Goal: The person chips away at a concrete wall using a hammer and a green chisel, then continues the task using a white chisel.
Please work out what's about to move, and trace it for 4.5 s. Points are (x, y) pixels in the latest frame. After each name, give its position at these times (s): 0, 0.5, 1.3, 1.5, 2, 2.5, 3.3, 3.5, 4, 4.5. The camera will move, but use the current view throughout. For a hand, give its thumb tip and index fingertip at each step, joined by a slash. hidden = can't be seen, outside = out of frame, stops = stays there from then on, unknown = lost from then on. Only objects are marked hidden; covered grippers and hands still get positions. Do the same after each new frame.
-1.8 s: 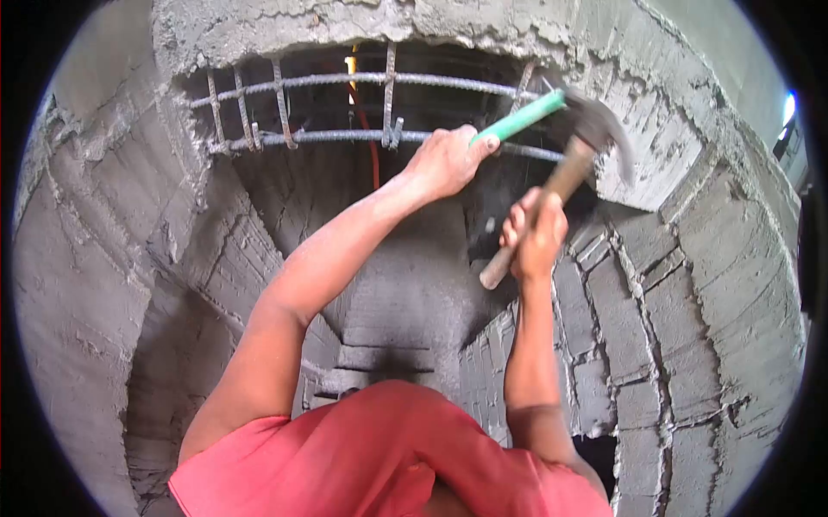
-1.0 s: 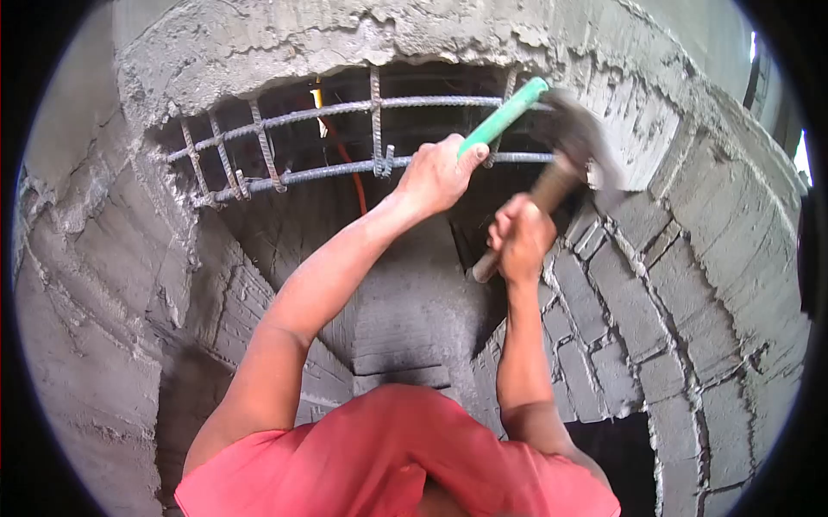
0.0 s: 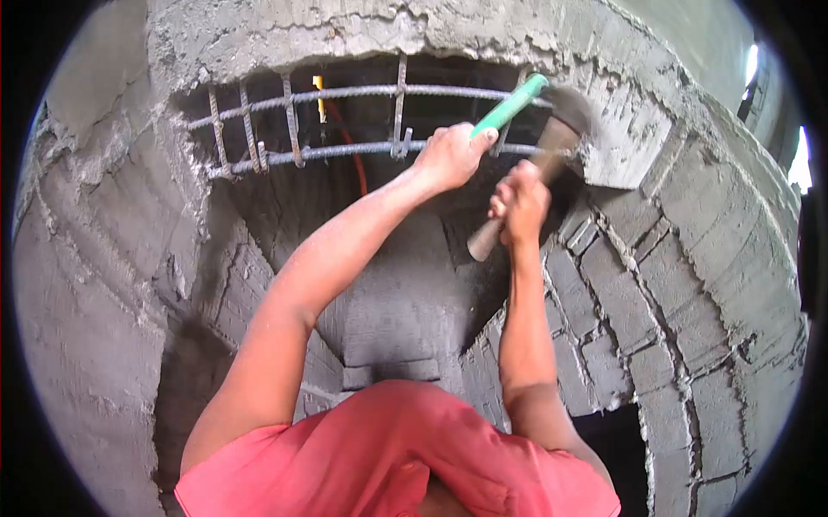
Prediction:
claw hammer with wooden handle: (541, 165) (661, 296) (655, 263) (673, 298) (639, 282) (608, 263) (597, 191) (601, 232) (570, 154) (577, 154)
green-handled chisel: (507, 109) (537, 169) (520, 117) (540, 158) (538, 122) (539, 122) (544, 117) stops
left hand: (493, 129)/(470, 144) (514, 182)/(484, 178) (523, 149)/(496, 154) (525, 171)/(494, 168) (538, 153)/(515, 158) (532, 149)/(513, 155) (532, 142)/(530, 158) (531, 144)/(529, 159) (537, 141)/(533, 163) (541, 133)/(534, 162)
right hand: (555, 181)/(537, 186) (661, 282)/(634, 264) (647, 271)/(627, 253) (673, 323)/(659, 268) (632, 296)/(606, 262) (587, 268)/(573, 246) (585, 205)/(564, 190) (557, 185)/(562, 209) (580, 179)/(566, 183) (595, 166)/(578, 175)

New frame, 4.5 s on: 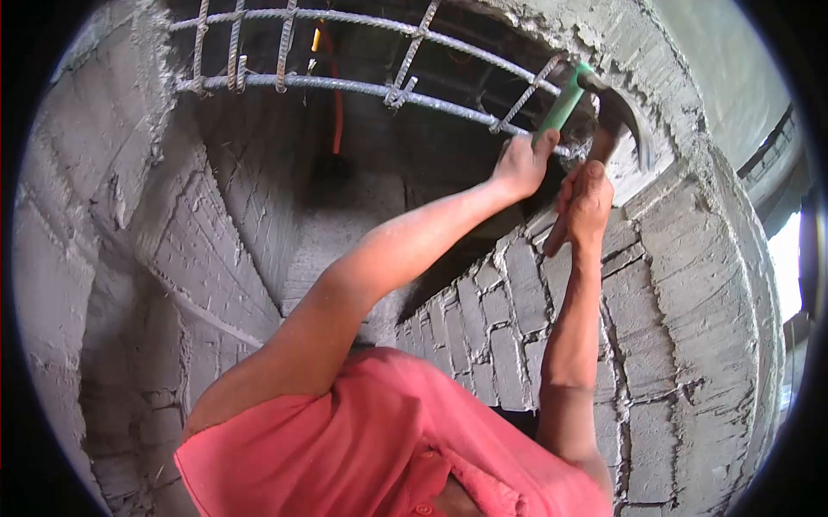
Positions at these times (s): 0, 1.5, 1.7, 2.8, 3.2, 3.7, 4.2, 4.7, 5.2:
claw hammer with wooden handle: (595, 158) (591, 164) (731, 296) (743, 307) (612, 194) (592, 185) (580, 166) (599, 201) (599, 286)
left hand: (559, 124)/(538, 151) (548, 126)/(531, 142) (551, 127)/(530, 144) (551, 124)/(528, 143) (551, 121)/(531, 138) (550, 108)/(528, 131) (545, 124)/(524, 142) (549, 129)/(527, 151) (550, 141)/(536, 145)
right hand: (613, 176)/(587, 178) (601, 178)/(577, 187) (731, 373)/(722, 274) (756, 410)/(764, 310) (606, 198)/(585, 199) (575, 193)/(552, 206) (567, 167)/(547, 183) (627, 183)/(595, 184) (589, 286)/(561, 268)

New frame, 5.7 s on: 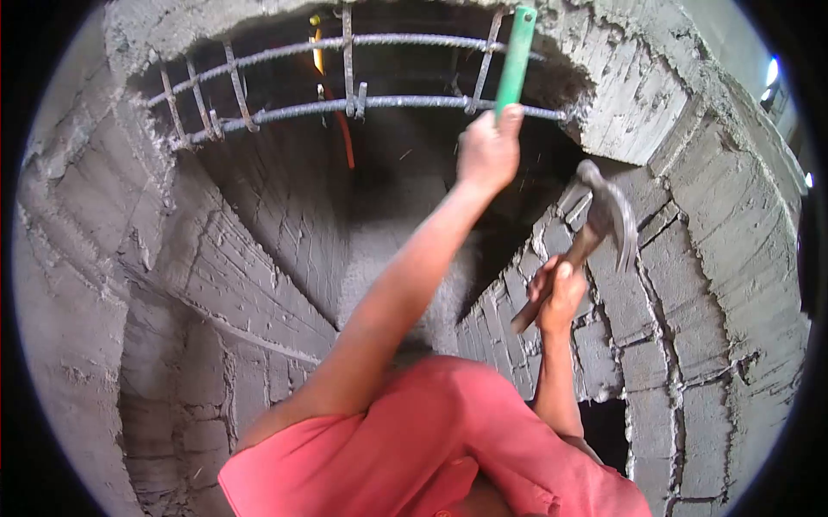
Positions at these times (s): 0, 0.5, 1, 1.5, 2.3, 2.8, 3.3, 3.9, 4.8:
claw hammer with wooden handle: (580, 252) (579, 285) (588, 270) (622, 244) (579, 190) (541, 123) (555, 131) (640, 197) (611, 158)
green-handled chisel: (514, 65) (565, 90) (511, 85) (484, 68) (503, 66) (510, 65) (513, 63) (513, 61) (505, 59)
left hand: (518, 104)/(503, 132) (572, 139)/(569, 164) (509, 125)/(473, 118) (461, 92)/(432, 84) (479, 92)/(447, 88) (489, 94)/(456, 94) (496, 93)/(460, 93) (499, 94)/(464, 95) (497, 94)/(458, 103)
right hand: (567, 262)/(545, 267) (569, 300)/(540, 285) (585, 277)/(562, 263) (625, 246)/(604, 227) (576, 177)/(545, 160) (538, 126)/(504, 141) (562, 139)/(521, 146) (664, 219)/(640, 177) (625, 162)/(587, 150)

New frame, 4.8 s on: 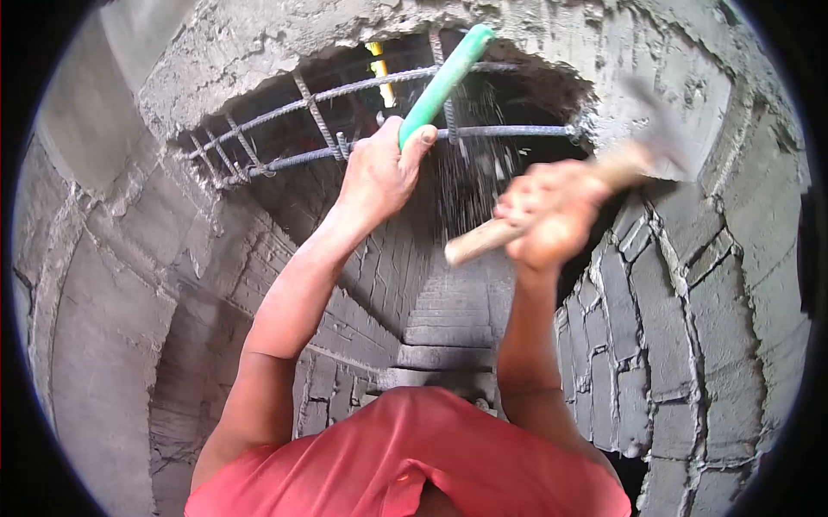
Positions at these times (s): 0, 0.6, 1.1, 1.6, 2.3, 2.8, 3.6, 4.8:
claw hammer with wooden handle: (589, 184) (616, 220) (530, 370) (524, 403) (460, 473) outside outside (333, 502)
green-handled chisel: (444, 84) (447, 88) (433, 115) (498, 269) (480, 437) (446, 359) (460, 483) outside
left hand: (433, 128)/(406, 144) (442, 131)/(439, 150) (434, 154)/(439, 173) (479, 286)/(472, 274) (446, 438)/(454, 426) (428, 368)/(431, 362) (456, 487)/(454, 477) outside
right hand: (608, 187)/(555, 176) (610, 256)/(549, 192) (495, 376)/(500, 305) (512, 408)/(520, 413) (471, 455)/(467, 460) (455, 512)/outside outside (336, 495)/(332, 497)

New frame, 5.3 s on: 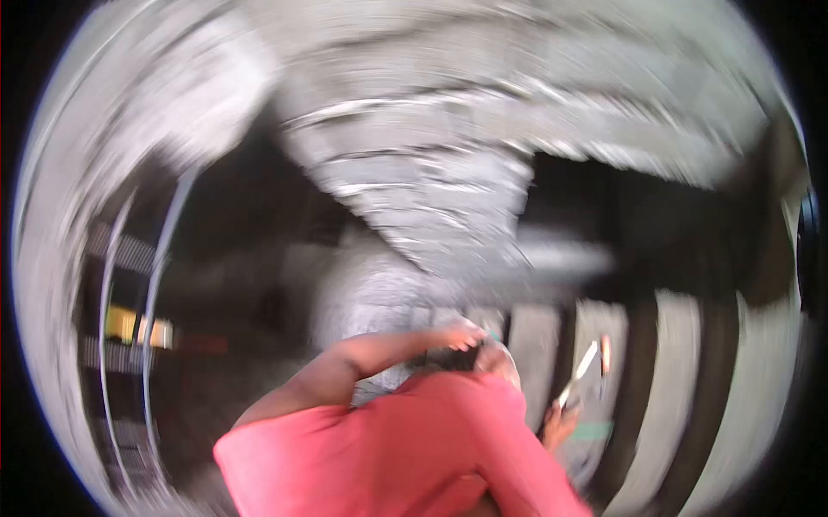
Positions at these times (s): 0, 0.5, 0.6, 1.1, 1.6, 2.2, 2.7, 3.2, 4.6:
claw hammer with wooden handle: (567, 408) (416, 289) (384, 308) (251, 312) (269, 237) (252, 208) (228, 170) (204, 222) (191, 213)
white-handled chisel: (582, 367) (336, 257) (294, 278) (169, 295) (141, 252) (129, 249) stops
left hand: (481, 328)/(481, 336) (379, 283)/(387, 277) (339, 300)/(346, 296) (195, 339)/(198, 339) (160, 284)/(170, 294) (154, 278)/(164, 293) (146, 275)/(162, 288) (140, 287)/(153, 292) (143, 286)/(155, 288)
right hand: (556, 399)/(563, 403) (394, 307)/(402, 293) (362, 316)/(377, 307) (246, 330)/(248, 305) (269, 270)/(265, 265) (261, 223)/(245, 244) (222, 186)/(193, 193) (179, 242)/(172, 240) (200, 201)/(168, 219)

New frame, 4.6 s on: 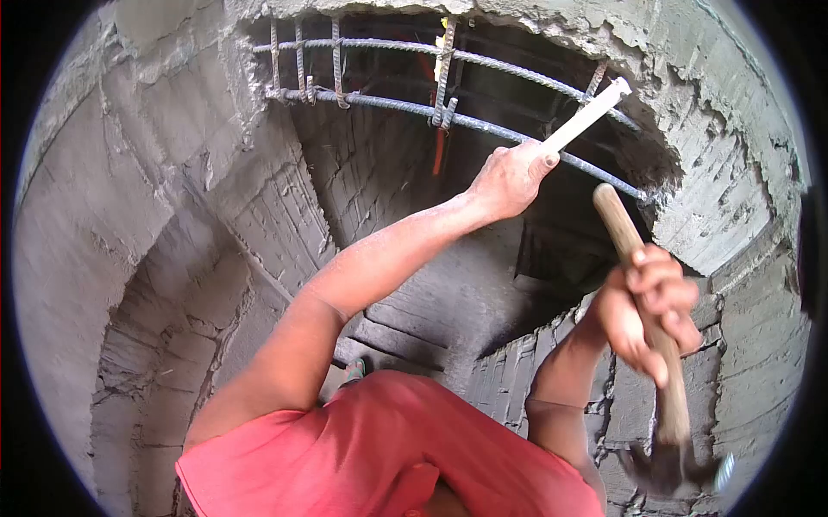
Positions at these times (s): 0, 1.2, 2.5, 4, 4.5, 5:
claw hammer with wooden handle: (660, 346) (659, 262) (606, 282) (656, 229) (647, 181) (664, 281)
white-handled chisel: (583, 119) (583, 130) (604, 155) (603, 129) (605, 123) (596, 116)
left hand: (552, 150)/(541, 156) (560, 165)/(540, 172) (570, 184)/(554, 186) (575, 165)/(563, 190) (588, 164)/(566, 193) (585, 150)/(566, 188)
right hand: (666, 365)/(662, 299) (685, 259)/(655, 244) (595, 298)/(577, 271) (666, 232)/(639, 211) (634, 192)/(620, 194) (624, 264)/(631, 227)

